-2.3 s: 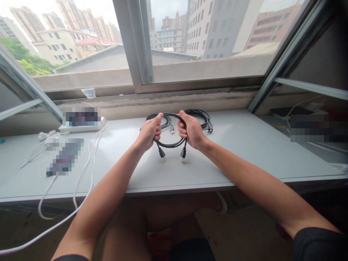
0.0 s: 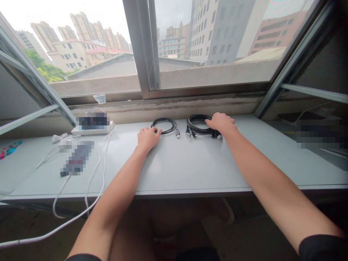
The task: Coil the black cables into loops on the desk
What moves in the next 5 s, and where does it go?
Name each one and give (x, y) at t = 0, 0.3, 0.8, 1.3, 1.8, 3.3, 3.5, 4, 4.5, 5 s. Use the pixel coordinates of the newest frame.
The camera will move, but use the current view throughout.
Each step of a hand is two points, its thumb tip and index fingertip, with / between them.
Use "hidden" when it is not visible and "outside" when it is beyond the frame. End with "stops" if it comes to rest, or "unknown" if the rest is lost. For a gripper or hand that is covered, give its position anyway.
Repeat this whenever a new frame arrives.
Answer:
black coiled cable: (164, 126) (160, 131) (170, 131) (173, 126) (174, 123) (181, 124) (180, 124) (176, 122) (168, 128) (163, 134)
left hand: (160, 130)/(157, 131) (152, 135)/(149, 130) (161, 131)/(156, 120) (168, 127)/(165, 118) (169, 123)/(163, 116) (183, 137)/(177, 132) (182, 136)/(175, 131) (171, 125)/(168, 125) (163, 129)/(154, 120) (156, 129)/(152, 123)
right hand: (207, 121)/(214, 120) (203, 112)/(202, 112) (174, 142)/(179, 135) (176, 138)/(177, 132) (176, 131)/(175, 130) (184, 119)/(184, 123) (186, 120)/(184, 120) (179, 127)/(182, 122) (174, 133)/(179, 120) (177, 135)/(178, 137)

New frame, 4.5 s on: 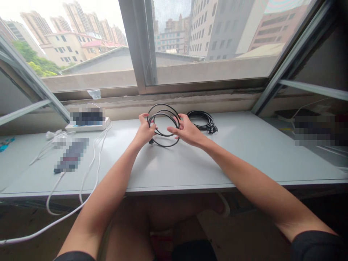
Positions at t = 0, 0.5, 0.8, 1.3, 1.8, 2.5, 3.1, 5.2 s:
black coiled cable: (164, 125) (159, 131) (158, 128) (161, 125) (161, 121) (161, 120) (160, 123) (171, 121)
left hand: (159, 126)/(150, 116) (152, 125)/(148, 119) (150, 123)/(141, 121) (146, 125)/(142, 122) (144, 118)/(145, 121) (151, 124)/(150, 122) (167, 126)/(166, 121) (162, 127)/(159, 125)
right hand: (170, 129)/(175, 116) (173, 132)/(175, 133) (175, 122)/(177, 124) (183, 119)/(183, 122) (185, 121)/(179, 119) (181, 126)/(175, 122) (170, 130)/(166, 126) (179, 116)/(181, 106)

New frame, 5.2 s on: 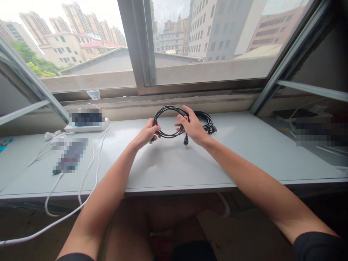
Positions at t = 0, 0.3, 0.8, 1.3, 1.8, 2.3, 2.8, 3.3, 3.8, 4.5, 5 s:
black coiled cable: (200, 119) (200, 119) (200, 119) (200, 119) (200, 119) (200, 119) (200, 119) (200, 119) (200, 119) (201, 115) (198, 110)
black coiled cable: (170, 122) (174, 129) (172, 139) (172, 135) (179, 123) (176, 125) (176, 132) (169, 138) (164, 132) (164, 122) (160, 123)
left hand: (161, 127)/(158, 126) (166, 126)/(164, 123) (166, 121)/(169, 124) (163, 119)/(164, 126) (172, 127)/(171, 119) (167, 122)/(166, 117) (169, 127)/(170, 119) (163, 129)/(166, 127) (158, 125)/(158, 126) (158, 115)/(156, 113) (188, 118)/(181, 122)
right hand: (178, 116)/(180, 107) (181, 115)/(177, 110) (172, 119)/(177, 123) (175, 119)/(175, 118) (189, 108)/(187, 107) (181, 113)/(179, 108) (177, 120)/(176, 118) (171, 126)/(168, 123) (207, 115)/(213, 112) (210, 116)/(208, 115) unknown

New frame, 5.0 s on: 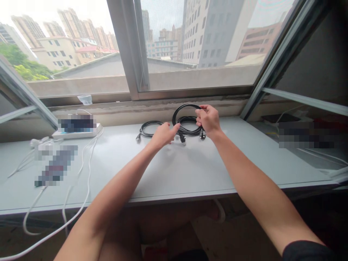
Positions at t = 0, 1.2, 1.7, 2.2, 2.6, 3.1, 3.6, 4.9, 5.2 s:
black coiled cable: (188, 118) (163, 127) (162, 132) (159, 139) (162, 137) (159, 135) (157, 132) (151, 128) (154, 133)
left hand: (180, 124)/(175, 128) (169, 135)/(167, 141) (157, 138)/(156, 133) (152, 135)/(156, 131) (147, 130)/(149, 126) (149, 128)/(147, 130) (151, 128)/(150, 132) (141, 119)/(146, 123) (149, 126)/(147, 126)

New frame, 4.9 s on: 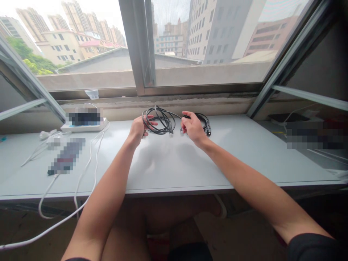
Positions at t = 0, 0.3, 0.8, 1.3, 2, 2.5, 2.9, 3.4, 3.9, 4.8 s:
black coiled cable: (160, 121) (163, 126) (174, 130) (174, 130) (170, 141) (164, 137) (163, 140) (162, 141) (162, 140) (161, 118)
left hand: (148, 114)/(152, 117) (155, 120)/(153, 120) (161, 123)/(165, 124) (165, 120)/(161, 126) (168, 125)/(171, 126) (158, 123)/(163, 120) (159, 126)/(162, 123) (160, 128)/(162, 123) (158, 126)/(162, 124) (157, 112)/(158, 112)
right hand: (181, 116)/(182, 114) (177, 126)/(176, 121) (181, 115)/(177, 113) (180, 119)/(178, 113) (174, 129)/(168, 125) (175, 130)/(175, 128) (173, 135)/(172, 132) (173, 138)/(169, 129) (172, 133)/(168, 123) unknown

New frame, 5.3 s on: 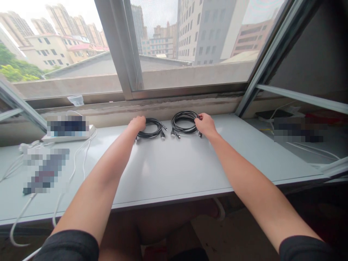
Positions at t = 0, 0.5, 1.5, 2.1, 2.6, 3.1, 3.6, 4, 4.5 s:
black coiled cable: (149, 126) (148, 126) (142, 131) stops
black coiled cable: (185, 121) (185, 119) (163, 119) (164, 128) (151, 137) (145, 145) (152, 141) (154, 137) (149, 137)
left hand: (145, 128)/(145, 123) (145, 121)/(144, 117) (158, 126)/(156, 131) (163, 139)/(158, 132) (145, 140)/(145, 129) (143, 143)/(144, 135) unknown
right hand: (196, 119)/(195, 119) (196, 110)/(197, 109) (166, 123)/(166, 122) (167, 121)/(168, 121) (169, 130)/(163, 136) (172, 141)/(169, 140) (180, 138)/(172, 133) (184, 129)/(178, 127) (179, 122)/(179, 119)

